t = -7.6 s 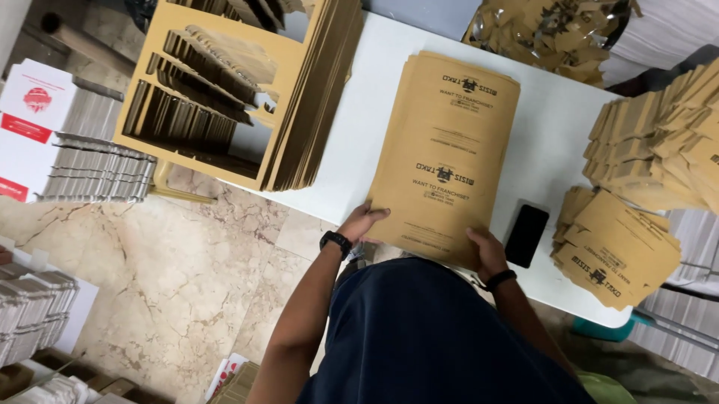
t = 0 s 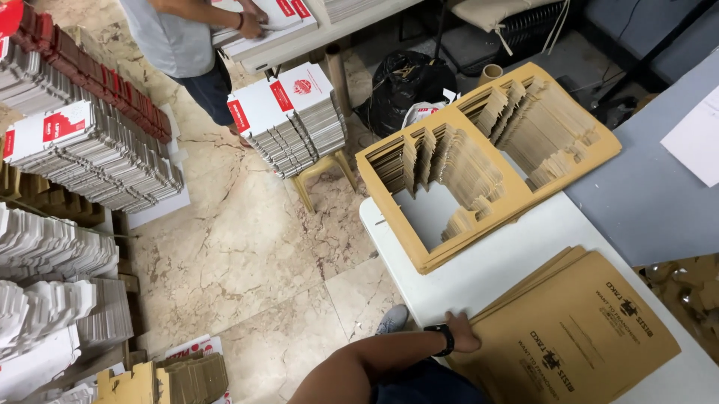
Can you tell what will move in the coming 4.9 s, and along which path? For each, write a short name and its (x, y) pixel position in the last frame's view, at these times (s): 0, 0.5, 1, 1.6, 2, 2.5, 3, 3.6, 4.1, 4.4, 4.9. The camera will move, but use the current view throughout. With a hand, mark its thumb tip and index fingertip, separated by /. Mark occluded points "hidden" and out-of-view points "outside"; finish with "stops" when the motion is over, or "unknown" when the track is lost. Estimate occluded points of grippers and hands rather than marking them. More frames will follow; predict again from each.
stack of printed brown cardboard sheets: (567, 337) (566, 338) (561, 350) (567, 351) (580, 358) (578, 360) (558, 348) (578, 349) (559, 353) stops
left hand: (481, 342)/(463, 313) (483, 344)/(462, 321) (476, 344)/(459, 328) (514, 361)/(500, 345) (526, 358)/(514, 348) (505, 356)/(500, 341) (490, 355)/(471, 343) (512, 354)/(500, 345) (463, 356)/(451, 336) (467, 367)/(450, 353) (495, 395)/(485, 387)

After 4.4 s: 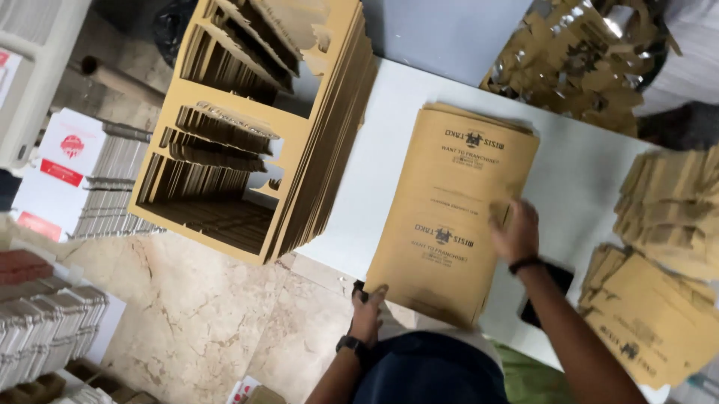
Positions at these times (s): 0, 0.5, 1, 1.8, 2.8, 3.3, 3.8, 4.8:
stack of printed brown cardboard sheets: (452, 215) (455, 217) (438, 255) (459, 233) (454, 229) (444, 239) (432, 260) (457, 209)
left hand: (387, 291)/(375, 286) (421, 295)/(415, 291) (368, 307)/(359, 306) (403, 318)/(387, 307) (405, 298)/(390, 299) (393, 309)/(380, 309) (372, 331)/(370, 345) (435, 297)/(429, 291)
right hand: (492, 219)/(506, 202) (459, 138)/(478, 121) (483, 200)/(498, 201) (486, 143)/(504, 133) (482, 166)/(499, 153) (481, 181)/(503, 168) (459, 205)/(484, 190) (461, 119)/(486, 114)

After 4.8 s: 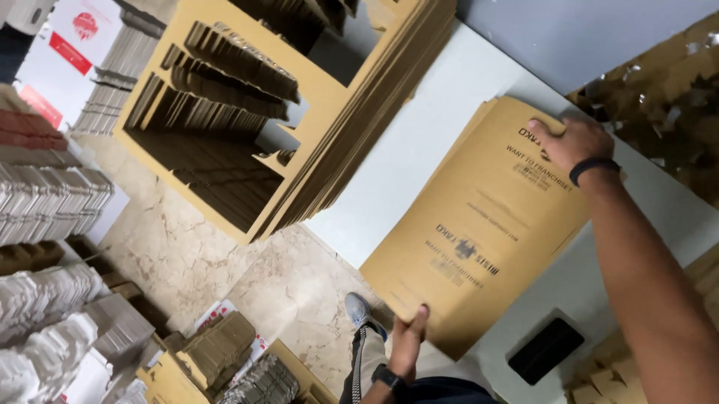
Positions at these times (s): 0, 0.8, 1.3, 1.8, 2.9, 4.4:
stack of printed brown cardboard sheets: (483, 224) (457, 237) (409, 266) (401, 281) (440, 399) (474, 214)
left hand: (424, 307)/(420, 295) (392, 299)/(378, 294) (328, 300)/(309, 300) (316, 306)/(315, 293) (425, 313)/(425, 282) (481, 196)/(485, 179)
right hand: (531, 122)/(564, 123) (509, 161)/(531, 178) unknown

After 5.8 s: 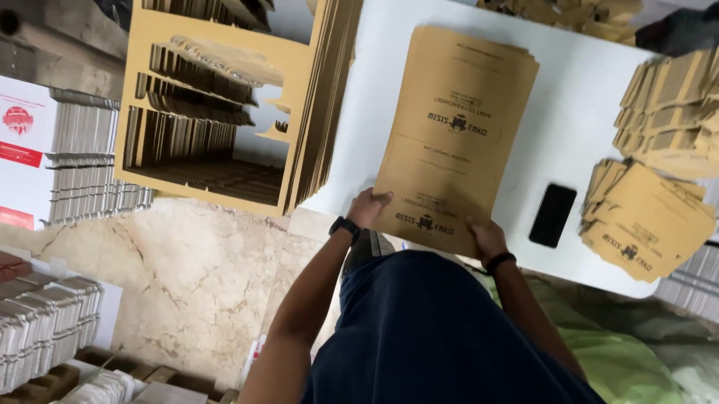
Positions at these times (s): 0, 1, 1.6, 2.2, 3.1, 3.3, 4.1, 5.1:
stack of printed brown cardboard sheets: (453, 144) (453, 152) (453, 136) (458, 144) (462, 148) (449, 164) (464, 141) (450, 146)
left hand: (401, 193)/(389, 195) (385, 198)/(371, 173) (405, 133)/(399, 142) (399, 160)/(395, 169) (400, 173)/(399, 167) (392, 208)/(391, 191) (421, 191)/(414, 173) (385, 219)/(377, 220)
right hand: (462, 216)/(474, 218) (485, 207)/(495, 195) (487, 152)/(497, 161) (488, 196)/(489, 200) (498, 200)/(509, 199) (491, 225)/(495, 207) (491, 200)/(500, 188) (398, 219)/(406, 231)

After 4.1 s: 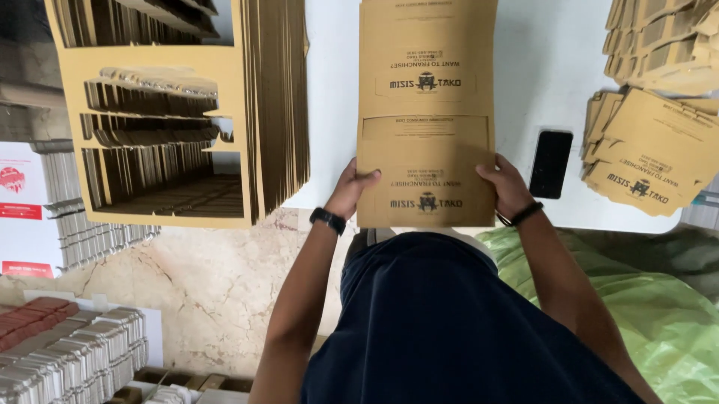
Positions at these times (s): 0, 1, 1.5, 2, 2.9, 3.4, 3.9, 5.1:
left hand: (388, 170)/(381, 151) (367, 203)/(362, 205) (372, 196)/(364, 202) (384, 180)/(377, 188) (370, 164)/(364, 184) (374, 158)/(359, 180) (377, 166)/(359, 184) (386, 157)/(369, 175)
right hand: (469, 162)/(479, 147) (379, 200)/(390, 211) (373, 195)/(386, 206) (381, 196)/(394, 205) (364, 157)/(376, 166) (372, 170)/(389, 184) (380, 180)/(392, 190) (384, 174)/(389, 185)

